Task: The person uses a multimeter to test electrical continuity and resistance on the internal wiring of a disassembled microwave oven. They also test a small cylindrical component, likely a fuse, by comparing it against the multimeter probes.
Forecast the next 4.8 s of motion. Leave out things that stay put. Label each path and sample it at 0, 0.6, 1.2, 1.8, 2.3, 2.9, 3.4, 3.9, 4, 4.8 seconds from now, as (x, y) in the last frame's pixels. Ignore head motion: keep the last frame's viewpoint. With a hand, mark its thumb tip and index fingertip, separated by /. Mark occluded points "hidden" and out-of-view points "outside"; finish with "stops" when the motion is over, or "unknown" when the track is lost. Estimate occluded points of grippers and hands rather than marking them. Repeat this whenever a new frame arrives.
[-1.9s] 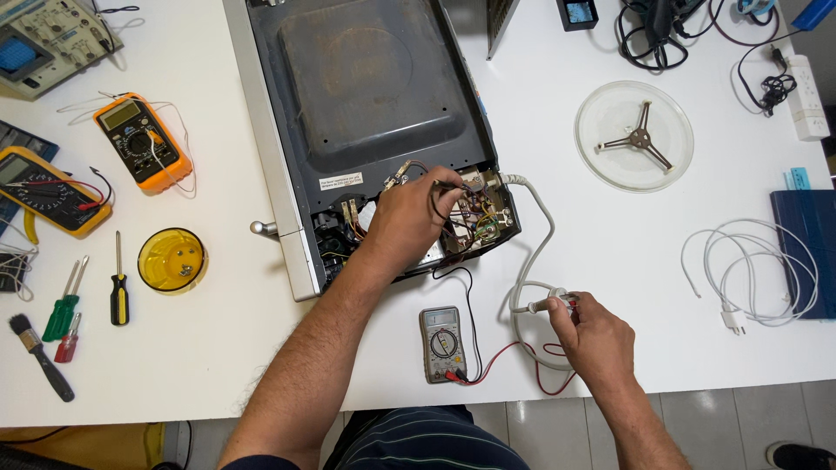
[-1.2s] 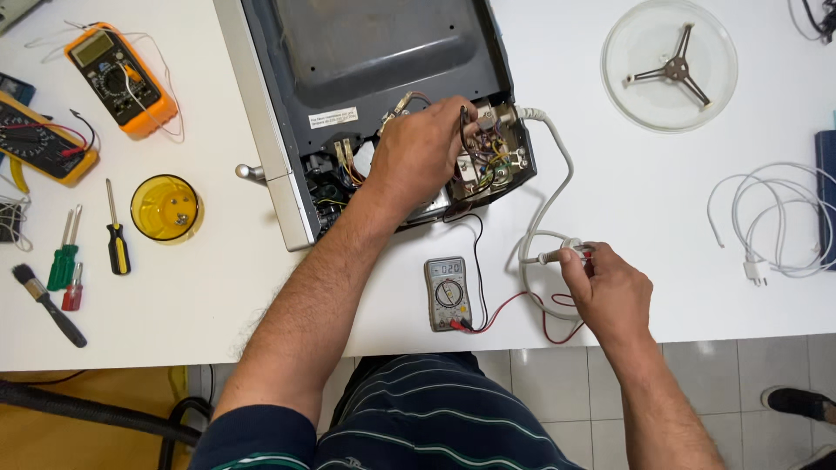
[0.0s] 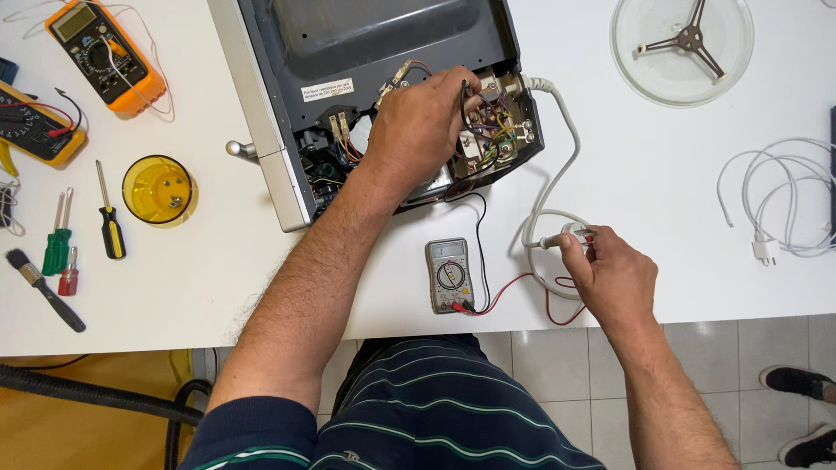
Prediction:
black multimeter probe: (465, 89) (450, 71) (455, 82) (449, 77) (447, 72) (441, 73) (454, 85) (458, 93) (460, 90) (456, 86)
red multimeter probe: (590, 243) (591, 258) hidden hidden hidden hidden hidden (537, 198) (526, 190) (522, 114)
gray power cord with plug: (571, 236) (570, 245) (546, 224) (550, 225) (554, 225) (519, 230) (508, 237) stops
left hand: (475, 98)/(472, 93) (466, 73)/(464, 65) (464, 89)/(470, 76) (463, 77)/(472, 74) (461, 80)/(472, 76) (459, 81)/(467, 79) (472, 99)/(480, 91) (472, 104)/(484, 95) (472, 106)/(484, 95) (468, 105)/(471, 96)
right hand: (567, 238)/(584, 247) (559, 246)/(581, 249) (531, 229)/(558, 224) (537, 228)/(563, 225) (542, 230)/(568, 226) (509, 242)/(532, 220) (516, 256)/(517, 232) (545, 219)/(547, 213) (538, 219)/(533, 212) (527, 108)/(522, 101)

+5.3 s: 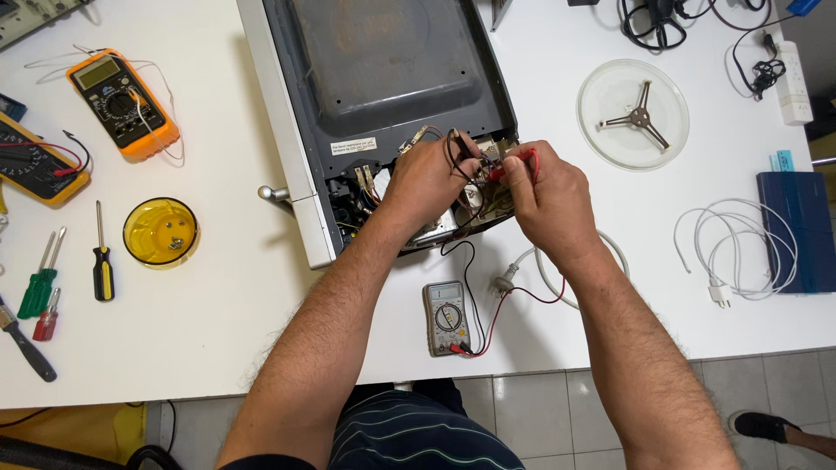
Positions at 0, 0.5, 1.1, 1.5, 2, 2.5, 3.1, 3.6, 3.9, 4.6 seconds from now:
black multimeter probe: (464, 145) (462, 154) (463, 145) (464, 148) (464, 153) (455, 265) (424, 285) (405, 303) (372, 318) (236, 326)
red multimeter probe: (509, 164) (506, 172) (508, 166) (511, 164) (539, 184) (475, 266) (438, 284) (421, 294) (388, 304) (241, 321)
left hand: (476, 162)/(474, 157) (472, 170)/(472, 163) (472, 162)/(475, 158) (477, 161)/(477, 154) (476, 163)/(481, 153) (439, 300)/(474, 274) (427, 333)/(444, 294) (399, 358)/(412, 319) (370, 376)/(368, 346) (173, 398)/(168, 361)
right hand: (511, 159)/(509, 161) (511, 165)/(511, 169) (514, 157)/(512, 164) (516, 156)/(509, 160) (553, 199)/(547, 185) (476, 314)/(475, 281) (438, 329)/(442, 319) (424, 329)/(420, 320) (393, 331)/(391, 322) (247, 343)/(256, 341)

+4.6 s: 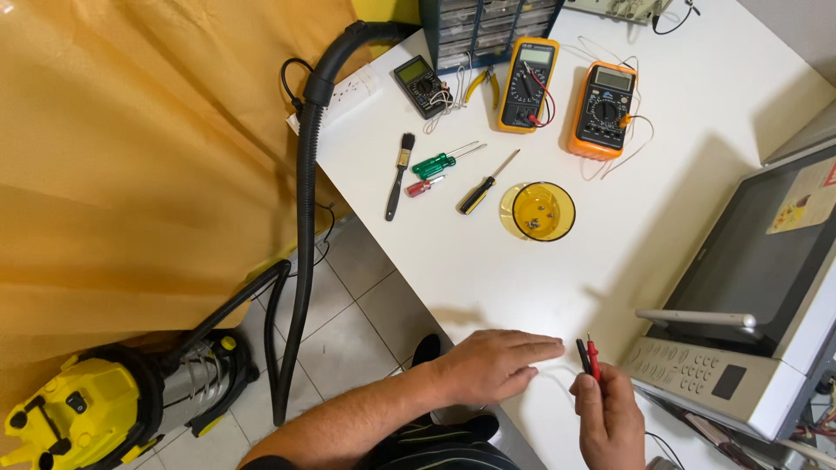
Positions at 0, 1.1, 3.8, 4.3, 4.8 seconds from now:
black multimeter probe: (584, 356) (552, 321) hidden hidden (585, 337)
red multimeter probe: (593, 359) (560, 324) hidden hidden (594, 341)
metal tweezers: hidden hidden outside outside (615, 62)
left hand: (533, 371)/(563, 349) (444, 168)/(442, 157) outside outside (576, 83)/(591, 77)
right hand: (588, 381)/(582, 381) (557, 344)/(557, 338) unknown

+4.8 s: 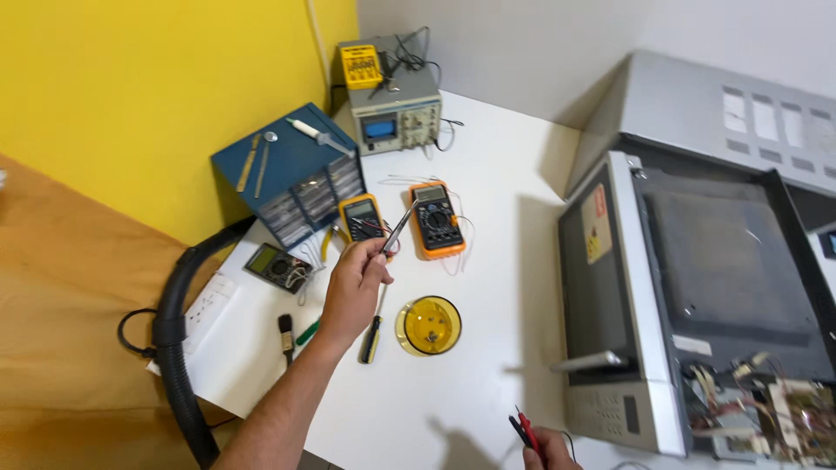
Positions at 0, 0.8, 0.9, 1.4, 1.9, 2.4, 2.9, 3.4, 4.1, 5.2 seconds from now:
black multimeter probe: (520, 431) outside outside outside outside outside hidden hidden hidden hidden
red multimeter probe: (529, 431) outside outside outside outside outside hidden hidden hidden outside
metal tweezers: (398, 228) outside outside outside outside (824, 463) (832, 461) (834, 468) outside (823, 466)
left hand: (378, 257)/(388, 243) outside outside outside outside outside/(790, 465) outside/(801, 468) outside (799, 434)/(799, 434) (815, 411)/(823, 423)
right hand: (531, 451)/(529, 435) outside outside outside outside outside outside (818, 469)/outside outside outside

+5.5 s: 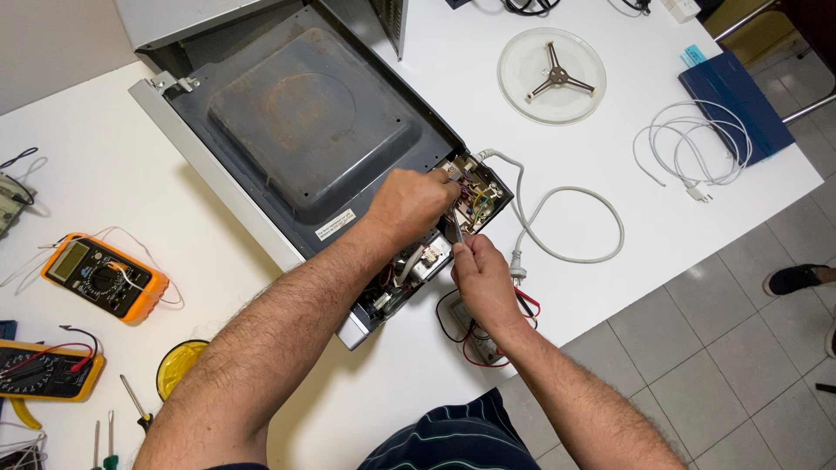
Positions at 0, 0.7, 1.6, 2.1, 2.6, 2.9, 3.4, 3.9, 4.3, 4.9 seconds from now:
black multimeter probe: (522, 305) (522, 305) (522, 305) (522, 305) (522, 305) (522, 305) (522, 305) (522, 305) (522, 305) (537, 290)
red multimeter probe: (526, 298) (526, 298) (526, 298) (526, 298) (526, 298) (526, 298) (526, 298) (526, 298) (526, 298) (557, 288)
metal tweezers: (456, 231) (468, 248) (516, 207) (537, 212) (533, 286) (539, 290) (570, 276) (574, 240) (592, 247) (592, 247)
left hand: (442, 195)/(450, 196) (454, 201)/(455, 195) (411, 297)/(411, 291) (458, 307)/(455, 307) (487, 270)/(483, 270) (490, 265)/(487, 264) (498, 270)/(494, 263) (506, 266)/(504, 253) (498, 262)/(498, 260) (500, 265)/(498, 253)
right hand: (461, 243)/(452, 254) (473, 270)/(476, 271) (499, 213)/(493, 222) (516, 225)/(519, 215) (521, 297)/(532, 287) (536, 299)/(543, 296) (567, 279)/(571, 281) (589, 244)/(590, 240) (551, 304)/(559, 291) (569, 288)/(569, 294)

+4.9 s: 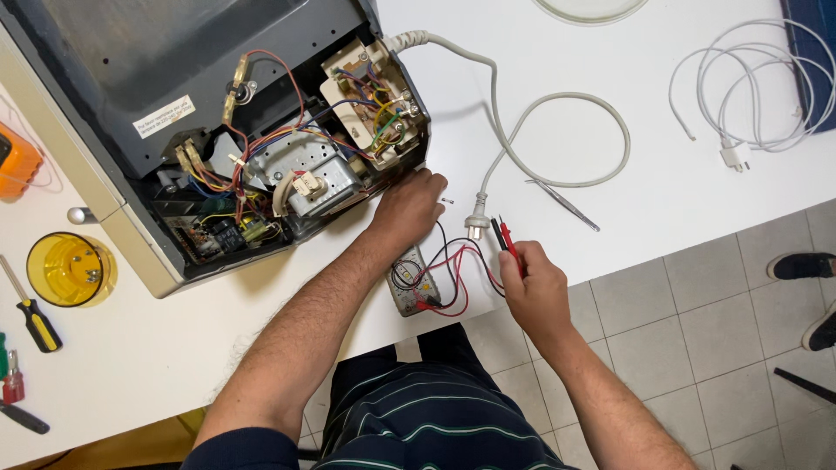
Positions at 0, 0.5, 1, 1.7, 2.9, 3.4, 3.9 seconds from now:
black multimeter probe: (500, 236) (460, 213) (408, 225) (422, 201) (428, 201) stops
red multimeter probe: (509, 244) (468, 212) (460, 238) (468, 226) (465, 218) stops
left hand: (440, 207)/(442, 190) (441, 238)/(454, 222) (403, 230)/(405, 221) (410, 198)/(422, 192) stops
right hand: (507, 254)/(507, 260) (464, 226)/(452, 240) (454, 253)/(455, 240) (466, 238)/(467, 223) (465, 229)/(464, 215) stops

